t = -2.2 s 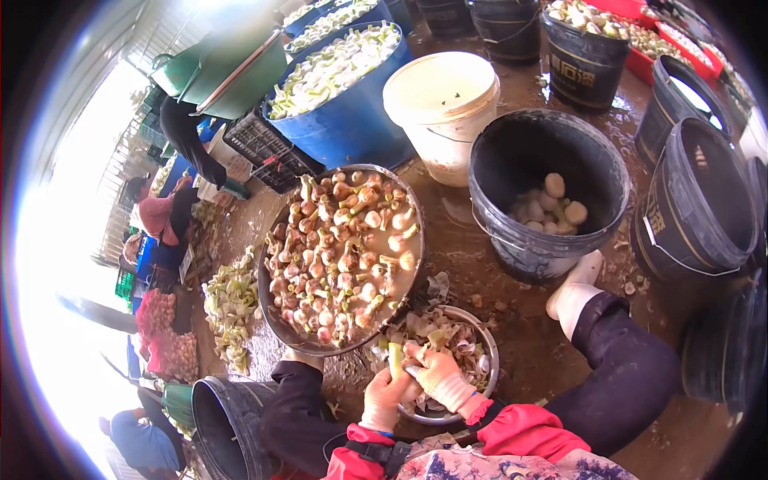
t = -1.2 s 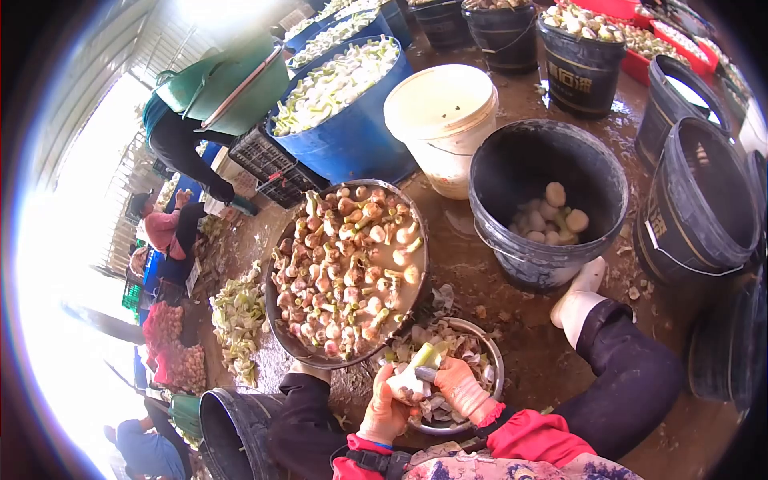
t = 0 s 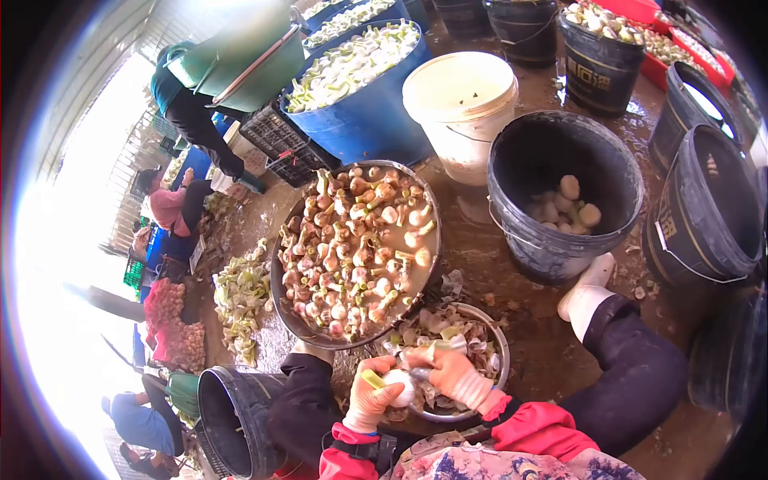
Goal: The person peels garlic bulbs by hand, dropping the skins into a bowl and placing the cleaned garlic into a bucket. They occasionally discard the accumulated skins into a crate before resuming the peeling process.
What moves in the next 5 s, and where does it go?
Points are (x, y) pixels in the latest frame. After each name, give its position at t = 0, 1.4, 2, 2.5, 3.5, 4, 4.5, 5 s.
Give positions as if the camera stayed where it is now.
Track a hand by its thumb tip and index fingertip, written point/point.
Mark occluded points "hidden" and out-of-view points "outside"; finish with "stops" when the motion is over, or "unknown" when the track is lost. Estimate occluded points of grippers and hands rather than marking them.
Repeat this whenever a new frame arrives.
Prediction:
small paring knife: (419, 373) hidden (436, 348) (438, 351) (442, 353) (430, 364) hidden hidden
garlic bulb with stalk: (396, 386) (502, 162) hidden hidden hidden hidden hidden hidden
garlic bulb with stalk: hidden hidden (413, 270) (427, 357) (419, 353) (413, 353) (411, 350) (382, 366)
left hand: (400, 388)/(387, 366) (397, 201)/(424, 196) (416, 266)/(417, 258) (440, 368)/(423, 331) (405, 350)/(410, 336) (376, 330)/(398, 328) (413, 359)/(403, 338) (374, 359)/(372, 351)
right hand: (423, 371)/(412, 357) (430, 365)/(422, 357) (437, 350)/(433, 337) (433, 348)/(433, 332) (437, 351)/(434, 338) (423, 360)/(424, 352) (419, 367)/(418, 359) (432, 368)/(433, 346)

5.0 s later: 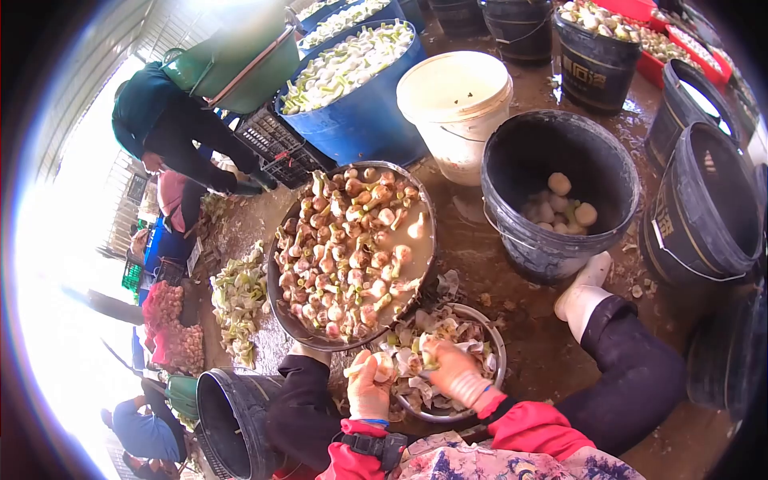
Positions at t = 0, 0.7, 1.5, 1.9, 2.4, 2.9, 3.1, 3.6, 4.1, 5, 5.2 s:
small paring knife: hidden (504, 314) (455, 358) (451, 374) (455, 387) (437, 388) (453, 364) (446, 362) (440, 361) (432, 361) (439, 363)
garlic bulb with stalk: (378, 367) (446, 320) (423, 365) (410, 367) (421, 371) (409, 369) (403, 378) (396, 336) (587, 192) hidden hidden
garlic bulb with stalk: hidden hidden hidden hidden hidden hidden hidden hidden (409, 257) (418, 367) (424, 372)
left hand: (369, 361)/(368, 353) (440, 325)/(436, 313) (437, 367)/(431, 346) (435, 388)/(414, 365) (447, 409)/(424, 385) (399, 391)/(396, 382) (379, 404)/(383, 392) (398, 350)/(392, 336) (408, 264)/(411, 259) (434, 380)/(420, 350) (438, 384)/(423, 350)
right hand: (428, 369)/(428, 347) (497, 305)/(503, 309) (448, 351)/(447, 334) (450, 372)/(446, 349) (450, 383)/(444, 360) (434, 386)/(422, 361) (449, 362)/(447, 343) (446, 386)/(432, 373) (449, 365)/(438, 352) (430, 361)/(426, 336) (435, 360)/(428, 337)

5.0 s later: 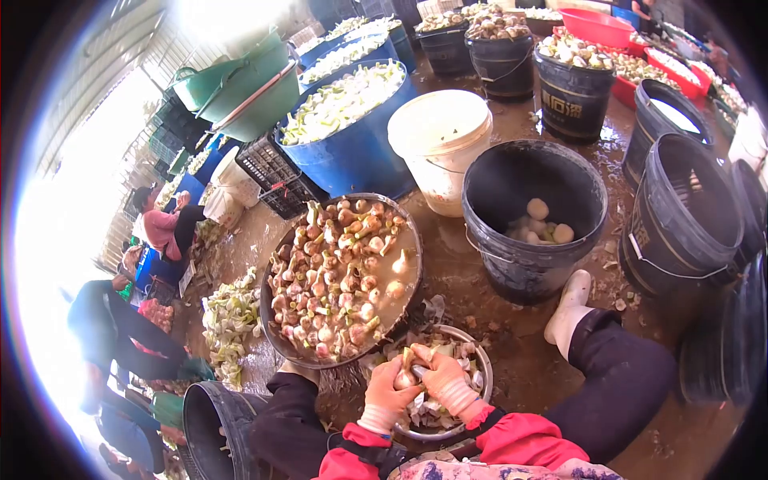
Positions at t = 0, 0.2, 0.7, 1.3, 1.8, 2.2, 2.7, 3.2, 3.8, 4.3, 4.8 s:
small paring knife: (419, 371) (425, 373) (421, 369) (430, 368) (421, 374) (430, 372) (438, 352) (422, 384) (433, 354) (424, 368) (432, 367)
garlic bulb with stalk: (406, 376) (412, 381) (407, 376) (402, 366) (398, 380) (381, 394) (367, 381) (392, 193) hidden hidden hidden
garlic bulb with stalk: (395, 290) (395, 290) (395, 290) (395, 290) (395, 290) (395, 290) (395, 290) (392, 300) (389, 310) (412, 376) (405, 368)
left hand: (421, 388)/(407, 360) (425, 392)/(410, 360) (395, 368)/(409, 363) (373, 353)/(410, 360) (381, 364)/(388, 361) (371, 390)/(378, 376) (337, 376)/(356, 368) (377, 210)/(391, 209) (390, 306)/(391, 301) (430, 386)/(411, 359) (383, 363)/(397, 357)
right hand: (416, 370)/(412, 348) (422, 371)/(414, 348) (418, 364)/(413, 354) (426, 362)/(421, 350) (414, 376)/(408, 363) (440, 368)/(436, 357) (434, 348)/(431, 334) (427, 383)/(415, 375) (432, 353)/(429, 343) (420, 365)/(418, 346) (431, 367)/(421, 347)

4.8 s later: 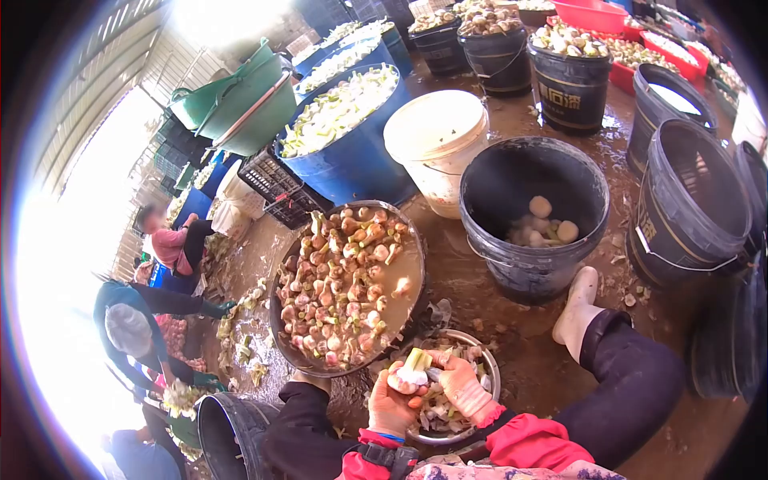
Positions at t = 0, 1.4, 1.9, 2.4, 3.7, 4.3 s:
small paring knife: (434, 374) (454, 373) (409, 392) (434, 375) (431, 380) (436, 375)
garlic bulb with stalk: (409, 376) (353, 403) (387, 396) (371, 391) (551, 206) hidden
left hand: (386, 372)/(399, 365) (332, 392)/(349, 389) (396, 397)/(380, 387) (350, 392)/(356, 380) (405, 304)/(407, 293) (394, 306)/(389, 292)
right hand: (433, 375)/(423, 355) (455, 377)/(447, 369) (406, 390)/(403, 369) (430, 373)/(427, 360) (430, 379)/(423, 369) (436, 379)/(431, 368)

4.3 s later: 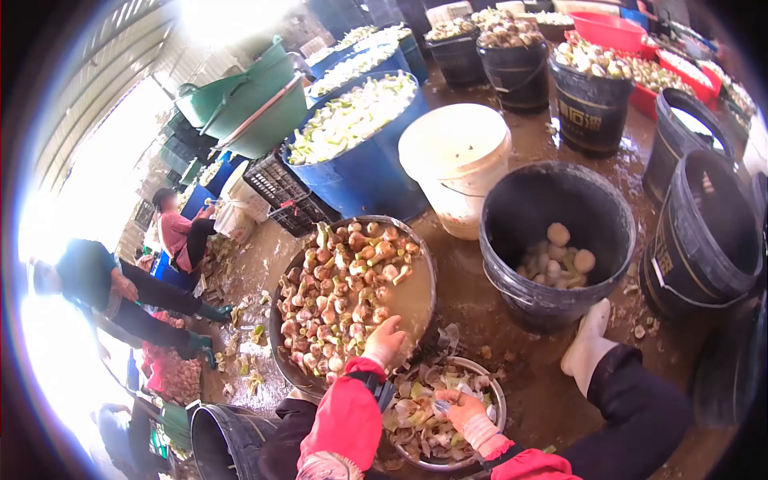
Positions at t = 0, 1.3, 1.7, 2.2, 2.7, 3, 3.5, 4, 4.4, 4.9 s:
small paring knife: (442, 406) (443, 403) hidden hidden hidden (451, 407) (481, 384) (447, 407) (425, 420) (434, 415)
garlic bulb with stalk: (402, 342) (425, 394) (419, 400) (411, 407) (404, 414) (413, 433) (376, 425) (492, 263) (571, 242) (571, 242)
left hand: (402, 333)/(397, 317) (430, 418)/(413, 398) (449, 423)/(446, 407) unknown
right hand: (442, 409)/(437, 399) (440, 400)/(442, 381) (458, 415)/(453, 420) unknown

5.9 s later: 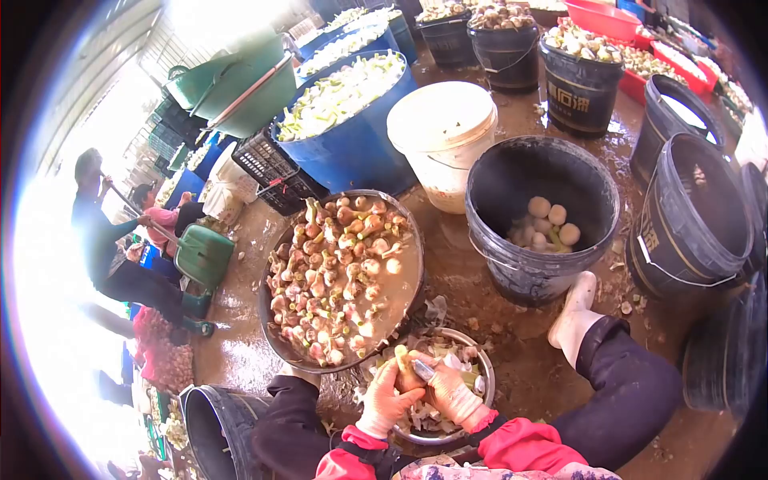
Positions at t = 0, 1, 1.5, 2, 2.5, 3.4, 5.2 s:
small paring knife: (422, 370) (430, 378) (421, 388) (424, 382) (435, 382) (400, 399) (421, 381)
garlic bulb with stalk: (408, 374) (399, 378) (395, 375) (380, 376) (342, 396) (383, 386) (549, 180)
left hand: (425, 392)/(405, 358) (367, 368)/(401, 364) (371, 359)/(381, 351) (364, 365)/(374, 366) (316, 386)/(342, 373) (377, 384)/(396, 375) (411, 280)/(400, 271)
right hand: (416, 368)/(412, 355) (421, 376)/(412, 364) (412, 388)/(409, 377) (413, 380)/(411, 376) (433, 379)/(432, 369) (397, 395)/(389, 378) (425, 388)/(414, 377)

